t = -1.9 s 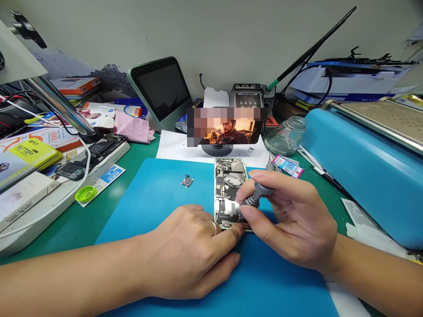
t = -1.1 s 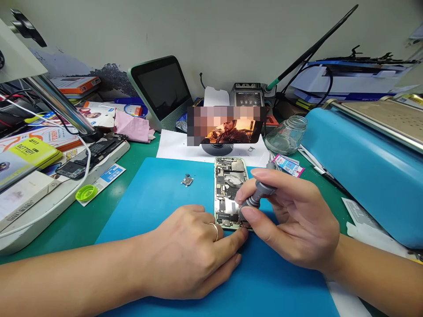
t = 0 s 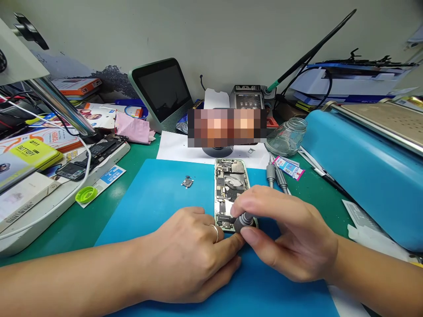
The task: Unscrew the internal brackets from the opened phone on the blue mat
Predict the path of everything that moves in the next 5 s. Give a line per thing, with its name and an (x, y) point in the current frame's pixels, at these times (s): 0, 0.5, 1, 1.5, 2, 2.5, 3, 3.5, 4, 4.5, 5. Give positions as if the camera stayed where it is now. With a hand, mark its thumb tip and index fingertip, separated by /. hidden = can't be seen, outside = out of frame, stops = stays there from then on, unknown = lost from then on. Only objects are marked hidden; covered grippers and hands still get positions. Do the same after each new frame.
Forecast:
right hand: (247, 226)/(235, 210) (249, 225)/(238, 220) (248, 227)/(236, 220) (247, 227)/(232, 211) (248, 221)/(234, 202) (250, 218)/(237, 207) (252, 220)/(234, 205) (253, 220)/(235, 202) (252, 218)/(238, 206) (249, 221)/(241, 205) (248, 222)/(239, 205)

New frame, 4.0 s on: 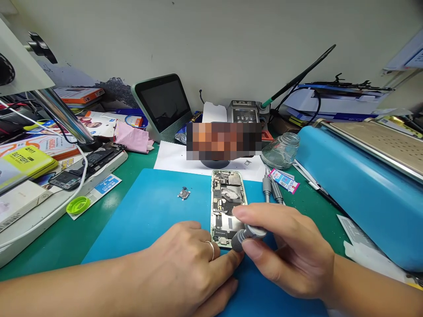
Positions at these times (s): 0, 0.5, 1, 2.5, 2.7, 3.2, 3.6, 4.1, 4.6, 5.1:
gray precision screwdriver: (243, 236) (244, 236) (244, 236) (246, 231) (245, 231) (248, 240) (257, 259) (261, 249) (260, 242) (259, 234)
left hand: (233, 276)/(226, 277) (233, 275)/(223, 279) (234, 275)/(224, 280) (231, 267)/(250, 257) (228, 266)/(243, 261) (232, 271)/(242, 271) (234, 287)/(233, 283) (231, 274)/(236, 277) (226, 270)/(243, 270) (220, 259)/(239, 261)
right hand: (247, 234)/(233, 222) (244, 237)/(235, 222) (243, 238)/(233, 222) (245, 232)/(236, 206) (245, 232)/(233, 204) (243, 241)/(232, 216) (251, 285)/(226, 235) (250, 267)/(219, 219) (242, 252)/(220, 213) (240, 244)/(223, 216)

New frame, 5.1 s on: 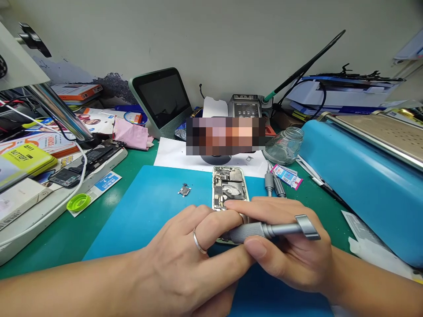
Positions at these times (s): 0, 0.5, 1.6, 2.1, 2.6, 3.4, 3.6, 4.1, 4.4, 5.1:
gray precision screwdriver: (263, 232) (261, 230) (258, 235) (257, 240) (254, 242) (255, 245) (255, 245) (257, 242) (256, 238) (263, 207)
left hand: (222, 256)/(241, 258) (223, 258)/(242, 257) (226, 264)/(246, 263) (234, 268)/(246, 267) (237, 273)/(252, 269) (241, 277)/(257, 268) (237, 273)/(254, 267) (226, 266)/(243, 268) (223, 262)/(234, 265) (228, 254)/(249, 233)
right hand: (243, 241)/(225, 213) (242, 236)/(233, 230) (246, 250)/(242, 241) (249, 256)/(246, 247) (262, 266)/(258, 252) (266, 270)/(252, 253) (266, 271)/(251, 254) (246, 276)/(247, 245) (243, 248)/(243, 233) (260, 200)/(238, 197)

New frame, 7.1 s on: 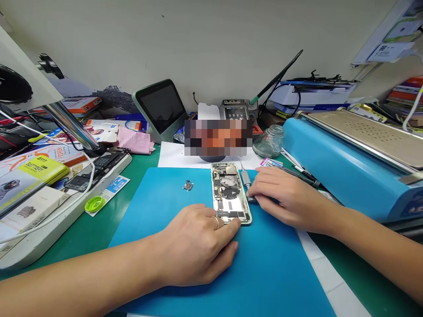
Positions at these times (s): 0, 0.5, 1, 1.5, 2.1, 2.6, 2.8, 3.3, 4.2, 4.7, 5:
gray precision screwdriver: hidden (294, 162) (285, 167) (276, 171) (256, 187) stops
dark gray precision screwdriver: hidden hidden hidden hidden hidden (277, 183) (274, 184) (262, 184) (264, 187) stops
left hand: (237, 242)/(232, 237) (237, 245)/(238, 232) stops
right hand: (255, 194)/(251, 202) (278, 159)/(268, 163) (273, 170)/(279, 172) (263, 171)/(257, 170) (276, 165)/(268, 160) (267, 163)/(264, 165) (261, 165)/(261, 172) (261, 173)/(253, 177) (261, 181)/(258, 187) (258, 209)/(244, 179) (256, 203)/(239, 182)

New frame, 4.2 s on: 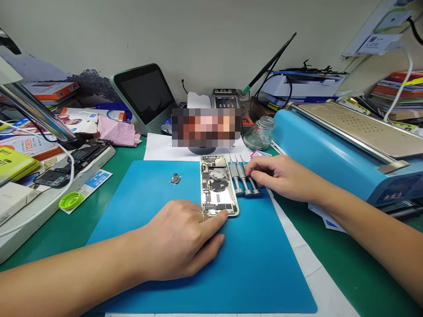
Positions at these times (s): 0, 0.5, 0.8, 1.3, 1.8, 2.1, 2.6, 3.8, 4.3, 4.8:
gray precision screwdriver: (243, 175) (243, 175) (243, 175) (243, 175) (243, 175) (243, 175) (241, 169) (247, 161) (259, 154) (261, 161)
dark gray precision screwdriver: (251, 177) (245, 161) stops
left hand: (222, 236)/(228, 219) (222, 236)/(227, 221) (222, 235)/(226, 220) (222, 235)/(227, 219) (222, 235)/(227, 219) (223, 235)/(227, 218) (222, 235)/(225, 218) (222, 234)/(227, 218) (215, 207)/(211, 212) (165, 170)/(165, 169)
right hand: (249, 172)/(247, 178) (245, 200)/(233, 171) (243, 194)/(228, 173) (243, 191)/(227, 174) (241, 188)/(227, 170) (247, 193)/(239, 176) (247, 187)/(246, 189) (283, 140)/(260, 155) (255, 169)/(249, 150) (254, 172)/(255, 149)

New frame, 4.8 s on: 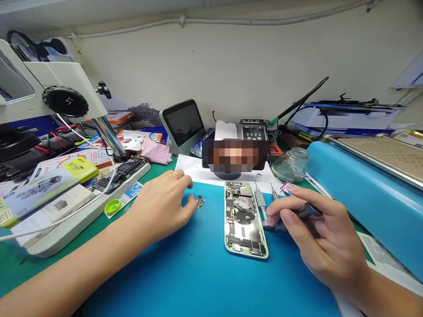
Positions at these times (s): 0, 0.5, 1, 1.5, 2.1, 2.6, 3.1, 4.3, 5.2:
gray precision screwdriver: (301, 212) (284, 209) (295, 211) (308, 216) (261, 230) (237, 216) (258, 207) (257, 240) (253, 230)
small metal bracket: (200, 202) (198, 202) (199, 199) (214, 208) (234, 220) (232, 222) (236, 220) (236, 224) (234, 221)
left hand: (191, 193)/(189, 192) (200, 206)/(192, 205) (195, 203)/(187, 212) (207, 202)/(204, 214) (228, 210)/(227, 233) (228, 214)/(226, 235) (225, 220)/(228, 230) (242, 233)/(243, 244) (233, 221)/(232, 234)
right hand: (286, 212)/(287, 188) (281, 214)/(279, 188) (281, 215)/(278, 190) (286, 218)/(287, 190) (245, 238)/(248, 226) (238, 228)/(234, 218) (254, 214)/(245, 208) (246, 230)/(245, 235) (242, 230)/(234, 216)

